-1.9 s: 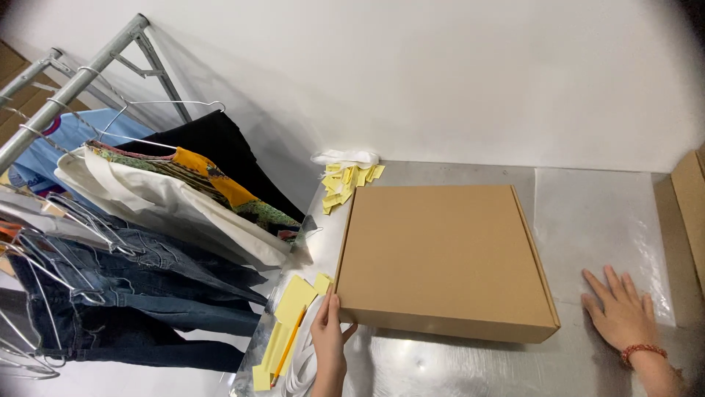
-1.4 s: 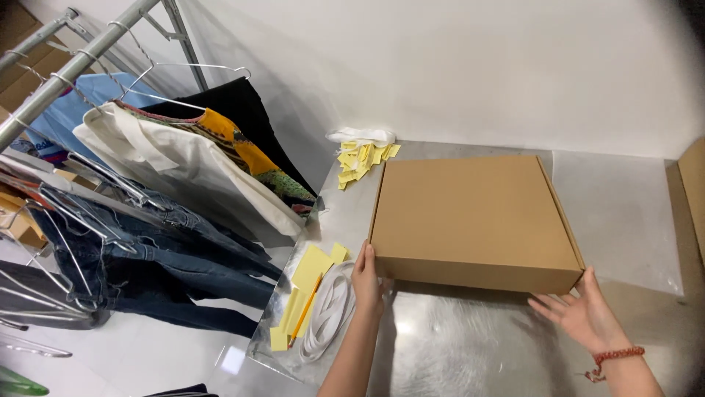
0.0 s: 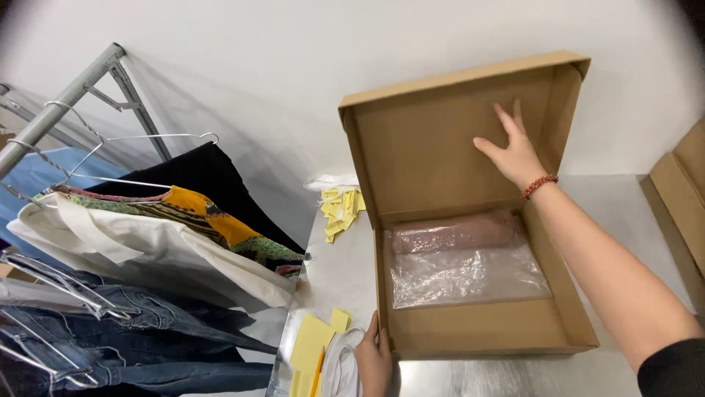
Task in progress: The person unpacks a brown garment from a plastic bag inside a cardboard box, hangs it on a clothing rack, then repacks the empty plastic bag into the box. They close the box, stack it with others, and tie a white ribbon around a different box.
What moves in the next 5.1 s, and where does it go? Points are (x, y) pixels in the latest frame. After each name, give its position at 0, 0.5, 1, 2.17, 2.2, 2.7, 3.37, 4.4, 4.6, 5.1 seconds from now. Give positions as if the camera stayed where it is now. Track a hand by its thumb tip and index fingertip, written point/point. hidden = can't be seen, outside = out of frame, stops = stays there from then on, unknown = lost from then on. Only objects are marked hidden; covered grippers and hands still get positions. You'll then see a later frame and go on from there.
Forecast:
brown cardboard box with hinged lid: (474, 237) (457, 217) stops
clear plastic bag: (465, 268) (465, 268) (459, 263) (457, 233) (459, 239) (482, 342) (487, 356) (505, 395) stops
left hand: (381, 330)/(374, 311) (398, 313)/(393, 290) (402, 291)/(401, 267) (368, 225)/(370, 214) (366, 227)/(370, 216) (386, 363)/(375, 344) outside outside outside outside
right hand: (476, 139)/(493, 104) (497, 246)/(506, 215) (521, 301)/(525, 258) (549, 201)/(550, 189) (551, 203)/(551, 192) (598, 367)/(594, 332) outside outside outside outside

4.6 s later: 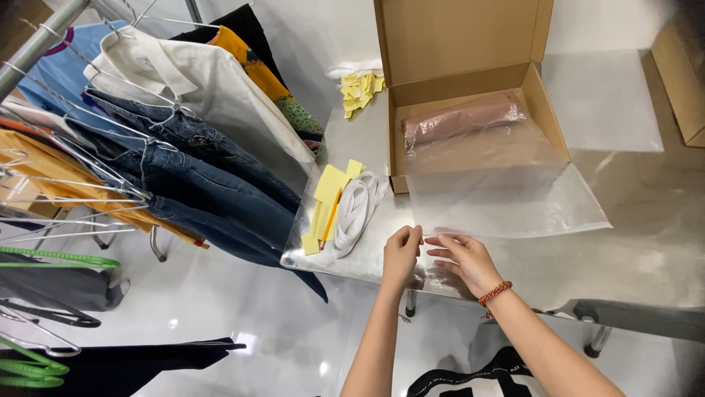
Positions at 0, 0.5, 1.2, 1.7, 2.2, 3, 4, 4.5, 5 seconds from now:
clear plastic bag: (487, 176) (492, 188) (495, 175) (501, 170) (514, 146) (491, 150) (496, 148) (520, 137) (495, 126)
brown shirt: (463, 119) (463, 119) (463, 119) (463, 119) (463, 119) (463, 119) (477, 98) (484, 105) (477, 121)
left hand: (419, 228)/(422, 244) (411, 234)/(411, 247) (438, 231)/(429, 216) (454, 182)/(440, 184) (462, 126)/(442, 136) (372, 141)/(375, 145) (368, 148)/(373, 150) (398, 115)/(405, 123) (364, 144)/(376, 145)
right hand: (438, 234)/(436, 236) (564, 225)/(558, 240) (580, 216)/(581, 224) (584, 215)/(584, 218) (456, 158)/(452, 143) (439, 119)/(449, 120) (465, 79)/(468, 93) (481, 103)/(475, 111) (469, 113)/(464, 118)

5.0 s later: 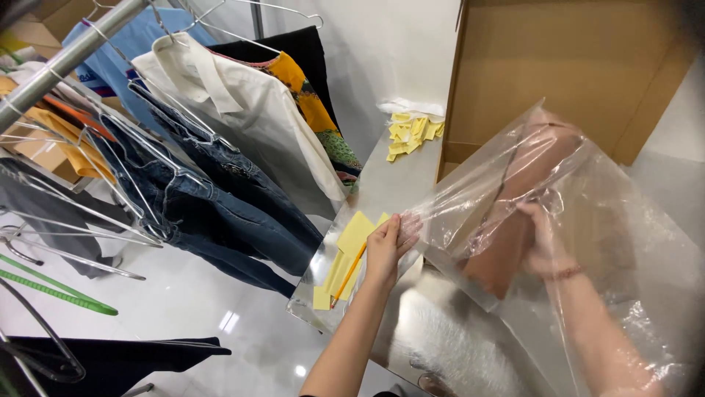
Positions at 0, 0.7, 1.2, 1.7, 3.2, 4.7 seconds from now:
clear plastic bag: (545, 243) (478, 258) (475, 264) (492, 251) (497, 246) hidden
brown shirt: (520, 207) (495, 250) (502, 260) (517, 257) (662, 261) outside
left hand: (395, 216)/(407, 217) (355, 201)/(359, 196) (393, 158)/(409, 163) (409, 132)/(411, 141) (413, 204)/(403, 194) outside
right hand: (516, 206)/(509, 206) (501, 259)/(493, 236) (506, 271)/(493, 246) (529, 284)/(513, 267) (658, 255)/(662, 245) outside

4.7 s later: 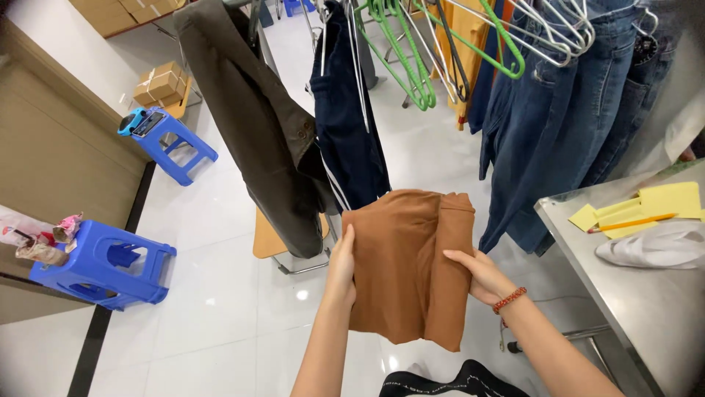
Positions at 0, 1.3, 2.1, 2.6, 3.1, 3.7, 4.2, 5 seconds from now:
brown shirt: (410, 267) (436, 226) (442, 190) (438, 200) (428, 202) (428, 196) (428, 223) (410, 221)
left hand: (361, 211)/(355, 220) (420, 194)/(424, 207) (459, 180)/(448, 174) (428, 176)/(423, 163) (409, 181)/(406, 174) (419, 196)/(426, 195) (431, 201)/(420, 183) (427, 207)/(424, 177)
right hand: (444, 251)/(447, 241) (431, 185)/(431, 186) (458, 153)/(441, 155) (439, 161)/(443, 153) (433, 172)/(436, 167) (447, 166)/(442, 163) (434, 170)/(438, 153) (434, 175)/(411, 178)

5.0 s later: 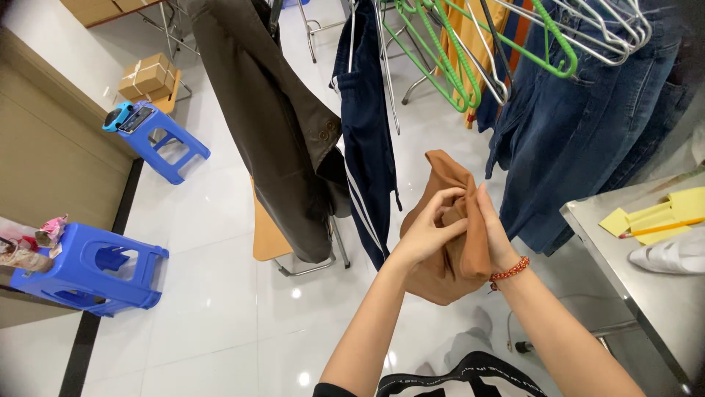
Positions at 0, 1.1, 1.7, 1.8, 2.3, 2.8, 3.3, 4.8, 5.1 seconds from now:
brown shirt: (449, 234) (452, 281) (434, 240) (434, 242) (455, 236) (480, 203) (500, 163) (481, 190) (484, 203)
silver wire hanger: hidden hidden hidden hidden hidden outside outside (630, 31) (698, 131)
left hand: (473, 221)/(465, 186) (439, 216)/(418, 193) (372, 208)/(372, 205) (374, 207)/(374, 211) (438, 192)/(436, 198) (497, 147)/(485, 162) (507, 138)/(499, 136) (494, 153)/(491, 161) (495, 167)/(469, 177)
right hand: (476, 183)/(445, 186) (452, 228)/(447, 229) (501, 194)/(502, 196) (502, 185)/(508, 197) (537, 174)/(536, 170) (655, 34)/(639, 33) outside outside/(622, 3) outside

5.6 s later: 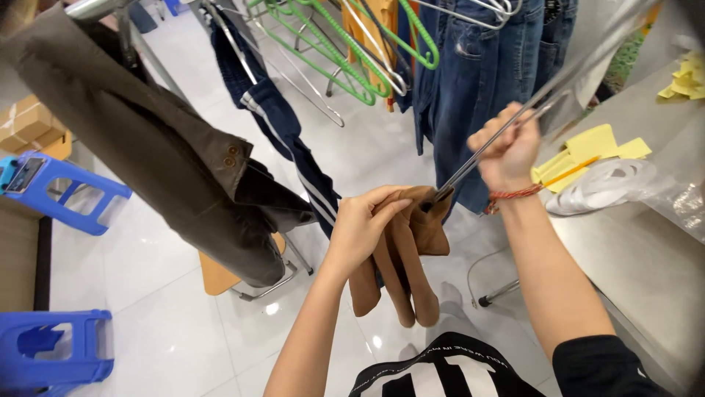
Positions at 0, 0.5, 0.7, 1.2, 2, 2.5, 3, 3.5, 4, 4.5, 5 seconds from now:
brown shirt: (402, 251) (380, 248) (383, 241) (379, 245) (421, 257) (387, 259) (362, 267) (365, 284) (483, 280) (527, 261) (501, 190)
silver wire hanger: (523, 116) (446, 180) (446, 175) (443, 180) (406, 207) (381, 206) (320, 222) (361, 237) (467, 209) (492, 144) (484, 79)
left hand: (407, 201)/(413, 189) (330, 206)/(329, 206) (312, 216)/(315, 225) (296, 222)/(298, 217) (352, 226)/(355, 223) (321, 237)/(318, 246) (278, 244)/(278, 253) (313, 249)/(312, 253) (423, 202)/(421, 211) (387, 147)/(366, 127) (425, 95)/(422, 87)
right hand: (521, 101)/(511, 137) (457, 159)/(450, 175) (470, 154)/(462, 172) (466, 147)/(461, 169) (396, 170)/(414, 194) (421, 199)/(417, 196) (458, 201)/(458, 191) (446, 234)/(425, 216) (573, 291)/(544, 284) (573, 250)/(548, 223) (558, 194)/(539, 168)

